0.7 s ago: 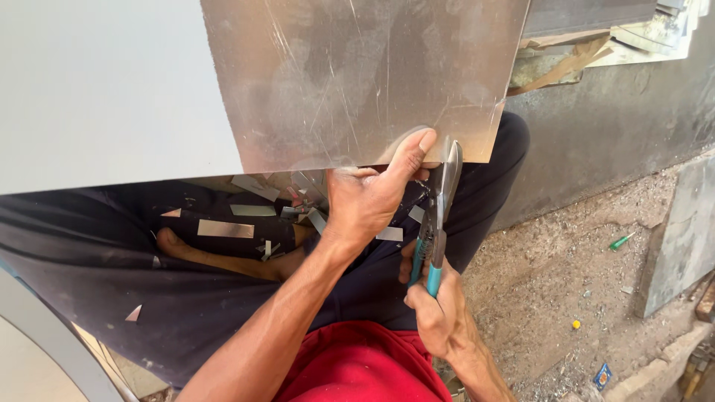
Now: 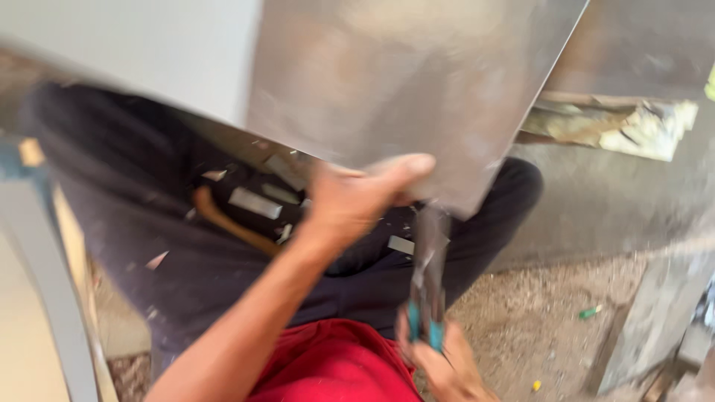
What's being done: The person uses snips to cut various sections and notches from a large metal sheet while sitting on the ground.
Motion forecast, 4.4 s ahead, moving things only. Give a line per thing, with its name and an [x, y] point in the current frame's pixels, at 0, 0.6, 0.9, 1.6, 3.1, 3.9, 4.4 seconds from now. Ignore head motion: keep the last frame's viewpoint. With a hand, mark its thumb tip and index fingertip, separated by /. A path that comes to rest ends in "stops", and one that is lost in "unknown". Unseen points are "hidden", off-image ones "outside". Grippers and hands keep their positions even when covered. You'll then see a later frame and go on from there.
large grey metal sheet: [324, 78] [279, 96] [271, 101] [310, 73] [328, 15] [343, 0] [314, 41]
teal-handled tin snips: [429, 274] [385, 256] [386, 252] [390, 269] hidden [489, 270] [489, 263]
left hand: [415, 164]/[411, 160] [279, 243]/[268, 211] [276, 242]/[265, 215] [289, 244]/[258, 226] [417, 218]/[412, 224] [504, 200]/[503, 197] [504, 203]/[505, 195]
right hand: [420, 348]/[411, 327] [427, 336]/[385, 267] [438, 331]/[391, 267] [428, 316]/[417, 298] [415, 233]/[394, 210] [465, 349]/[441, 288] [457, 325]/[447, 308]

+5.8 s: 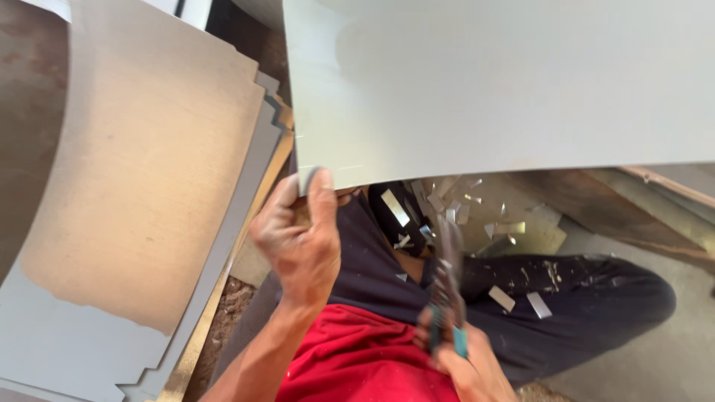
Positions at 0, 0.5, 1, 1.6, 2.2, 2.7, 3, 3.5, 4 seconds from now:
large grey metal sheet: [492, 87] [457, 100] [486, 107] [446, 157] [436, 163] [428, 162] [406, 149] [482, 99] [451, 92]
teal-handled tin snips: [446, 290] [402, 244] [424, 247] [488, 326] [492, 322] [491, 310] [483, 300] [468, 338] [457, 290]
left hand: [329, 178]/[335, 176] [351, 181]/[363, 173] [361, 121]/[347, 171] [513, 259]/[509, 258] [506, 262]/[503, 260] [494, 264]/[492, 265] [486, 262]/[483, 270] [465, 262]/[456, 223] [387, 219]/[363, 159]
right hand: [447, 350]/[425, 330] [400, 309]/[383, 284] [435, 311]/[431, 310] [462, 390]/[453, 326] [459, 367]/[450, 340] [453, 346]/[445, 332] [445, 335]/[444, 328] [469, 372]/[458, 357] [468, 354]/[447, 325]

